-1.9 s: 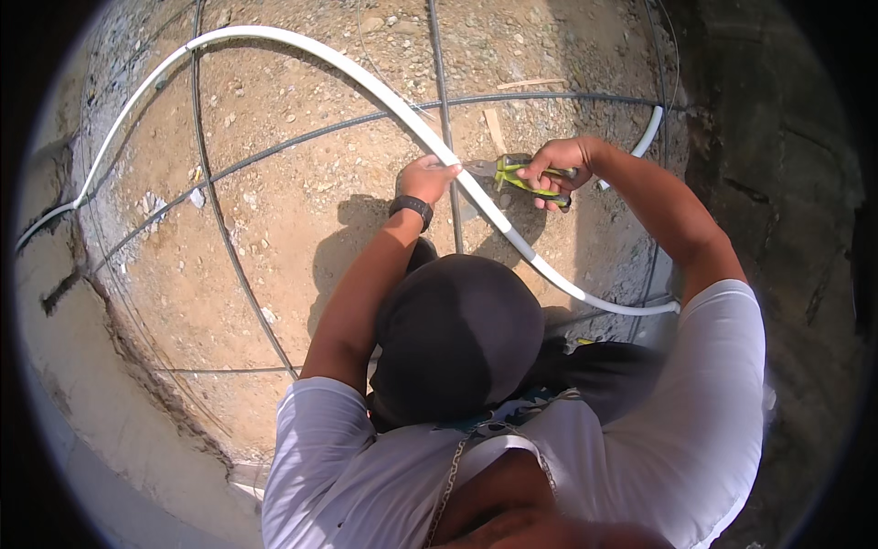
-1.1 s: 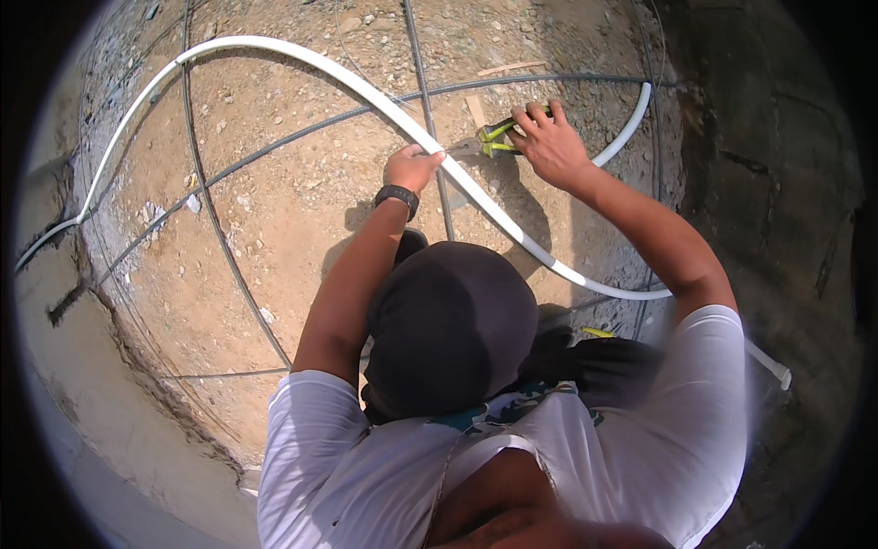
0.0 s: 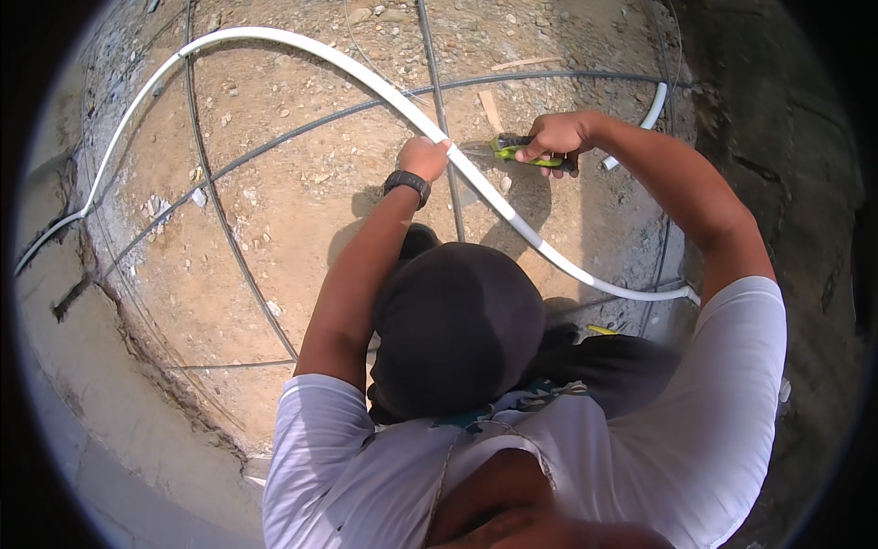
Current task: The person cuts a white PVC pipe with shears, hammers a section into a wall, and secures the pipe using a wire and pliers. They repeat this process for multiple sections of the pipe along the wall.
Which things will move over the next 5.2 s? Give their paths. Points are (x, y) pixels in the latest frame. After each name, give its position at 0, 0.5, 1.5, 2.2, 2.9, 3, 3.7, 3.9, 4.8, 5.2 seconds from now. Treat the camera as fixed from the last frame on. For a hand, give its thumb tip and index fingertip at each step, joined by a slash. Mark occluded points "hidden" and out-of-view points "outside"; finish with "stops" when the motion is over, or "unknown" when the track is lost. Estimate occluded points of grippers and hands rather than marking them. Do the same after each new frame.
green-handled pliers: (513, 150) (508, 180) (512, 162) (549, 185) (551, 140) (546, 123) (503, 140) (526, 126) (600, 279) (627, 290)
left hand: (444, 139)/(439, 148) (449, 142)/(442, 153) (448, 144)/(436, 147) (539, 175)/(542, 159) (537, 146)/(533, 145) (535, 133)/(531, 133) (536, 137)/(530, 138) (527, 138)/(514, 122) (459, 150)/(448, 145) (447, 142)/(439, 133)
right hand: (517, 157)/(540, 167) (516, 185)/(519, 206) (509, 130)/(527, 168) (535, 118)/(528, 170) (555, 136)/(538, 98) (549, 126)/(532, 93) (535, 129)/(527, 116) (547, 138)/(533, 125) (619, 307)/(610, 286) (639, 320)/(635, 298)

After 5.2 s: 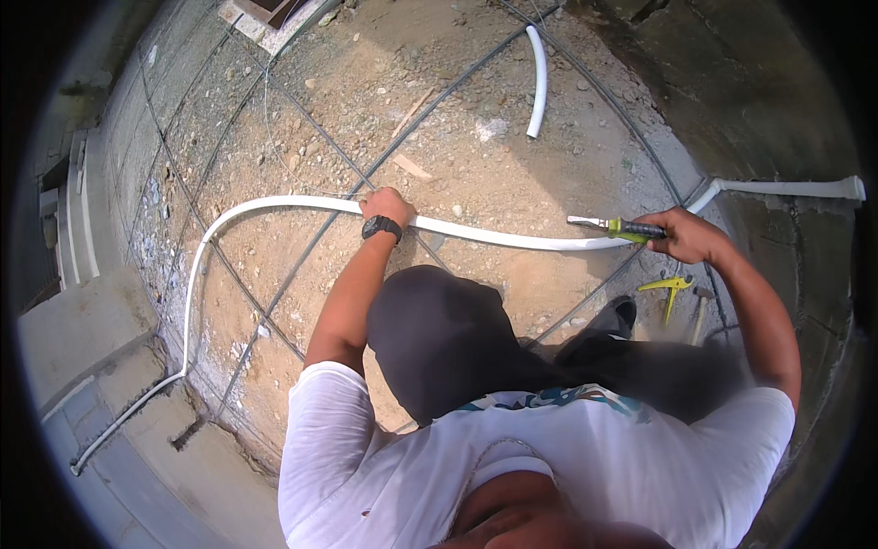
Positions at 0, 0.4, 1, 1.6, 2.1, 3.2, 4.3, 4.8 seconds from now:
green-handled pliers: (620, 228) (705, 269) (650, 289) (668, 264) hidden (661, 340) (646, 338) (660, 335)
long white PVC pipe: (423, 222) (424, 223) (498, 239) (495, 243) (684, 287) (738, 259) (744, 275) hidden
left hand: (405, 210)/(398, 207) (405, 206)/(390, 201) (492, 96)/(477, 81) (576, 238)/(561, 236) (738, 18)/outside unknown
right hand: (652, 248)/(636, 229) (712, 304)/(710, 285) (657, 308)/(657, 298) (675, 278)/(680, 265) (703, 279)/(701, 271) (663, 374)/(657, 367) (630, 360)/(632, 358) (676, 332)/(677, 338)

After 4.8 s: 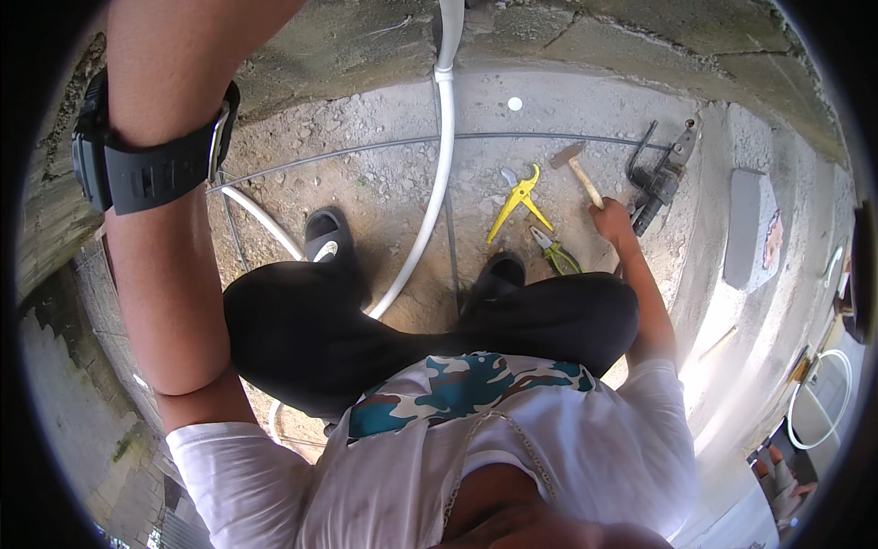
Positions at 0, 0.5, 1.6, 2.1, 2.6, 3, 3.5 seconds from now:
long white PVC pipe: hidden hidden (412, 283) (427, 295) (435, 293) (436, 294) (428, 301)
wooden-handled hammer: (590, 188) (509, 125) (487, 108) (482, 102) (488, 108) stops
right hand: (590, 208)/(601, 207) (525, 145)/(538, 134) (488, 120)/(502, 116) stops

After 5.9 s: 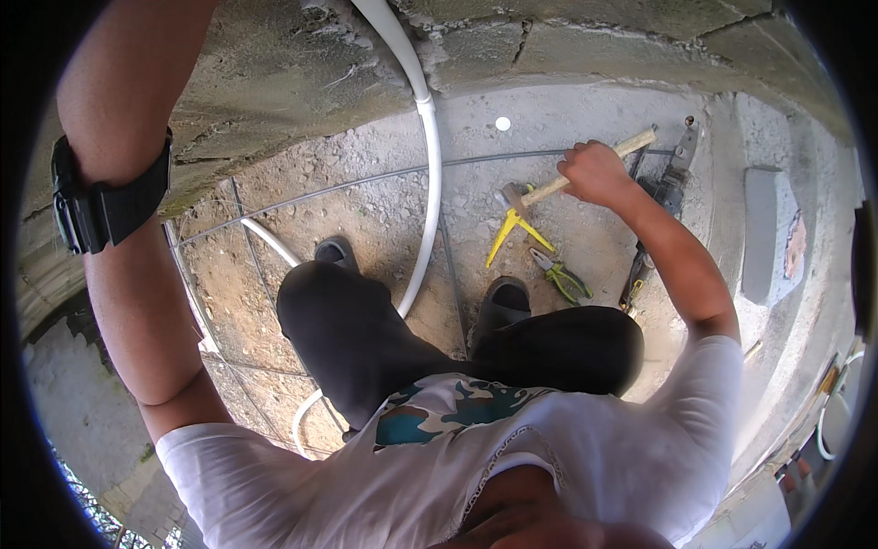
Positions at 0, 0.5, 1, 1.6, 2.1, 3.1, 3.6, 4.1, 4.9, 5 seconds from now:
long white PVC pipe: hidden (306, 326) (308, 360) (337, 370) (358, 322) (364, 300) (354, 320) (338, 355) (375, 391) (380, 389)
short thin tie wire: hidden hidden hidden hidden hidden hidden hidden (329, 258) outside outside
right hand: (565, 191)/(570, 176) (566, 179)/(573, 172) (449, 150)/(458, 144) outside outside unknown

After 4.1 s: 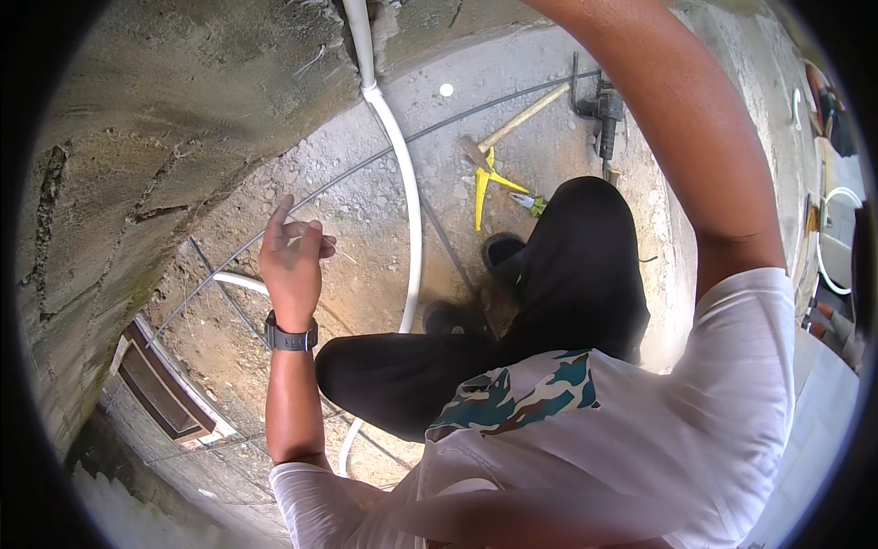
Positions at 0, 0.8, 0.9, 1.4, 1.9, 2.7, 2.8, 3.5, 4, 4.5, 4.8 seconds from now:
green-handled pliers: (532, 205) (532, 205) (532, 205) (532, 205) (513, 155) outside outside outside outside (363, 62) (481, 120)
long white PVC pipe: (409, 313) (606, 444) (613, 430) (565, 321) (605, 363) (506, 438) (499, 440) (484, 441) (475, 429) (482, 439) (488, 475)
short thin tie wire: (336, 251) outside outside (348, 22) outside hidden hidden hidden hidden hidden hidden
left hand: (310, 226)/(293, 199) outside outside outside outside outside outside outside outside outside outside

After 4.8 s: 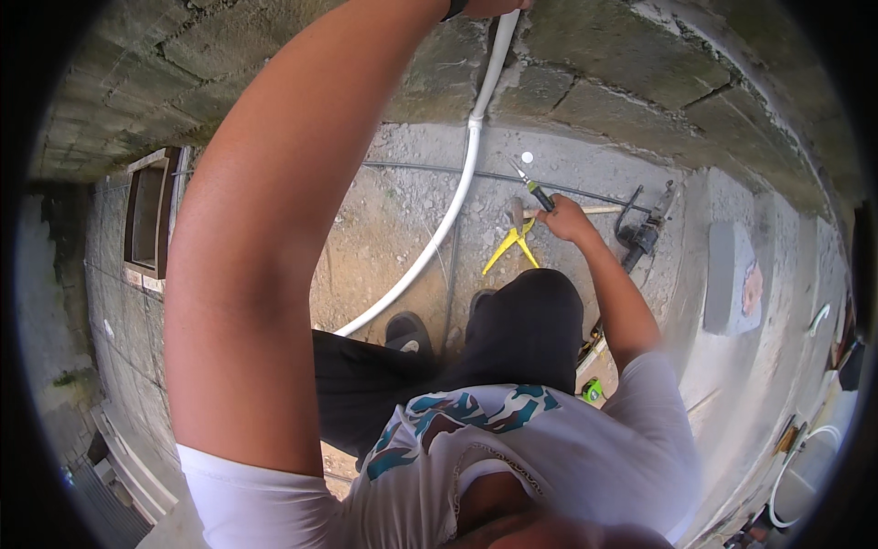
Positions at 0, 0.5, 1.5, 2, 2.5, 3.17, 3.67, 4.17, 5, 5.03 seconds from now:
green-handled pliers: (534, 188) (551, 255) (550, 262) (550, 262) (552, 259) (504, 240) (460, 231) (461, 235) stops
long white PVC pipe: (368, 316) (327, 322) stops
short thin tie wire: hidden (457, 157) (478, 214) hidden hidden hidden hidden hidden hidden hidden
thin tie wire: (443, 269) (443, 269) (443, 269) (443, 269) (424, 234) (422, 270) (414, 285) (417, 278) stops
left hand: outside (467, 151)/(467, 152) (463, 211)/(463, 221) (337, 232)/(330, 243) (450, 251)/(437, 265) (456, 278)/(462, 274) (456, 300)/(462, 296) (456, 302)/(462, 300) (448, 312)/(458, 308) (448, 312)/(458, 308)
right hand: (535, 212)/(550, 209) (546, 265)/(564, 261) (493, 210)/(496, 208) (489, 224)/(492, 212) (548, 281)/(571, 267) (528, 263)/(523, 258) (498, 240)/(488, 235) (500, 243)/(490, 238) (498, 246)/(502, 243) (499, 245)/(503, 242)

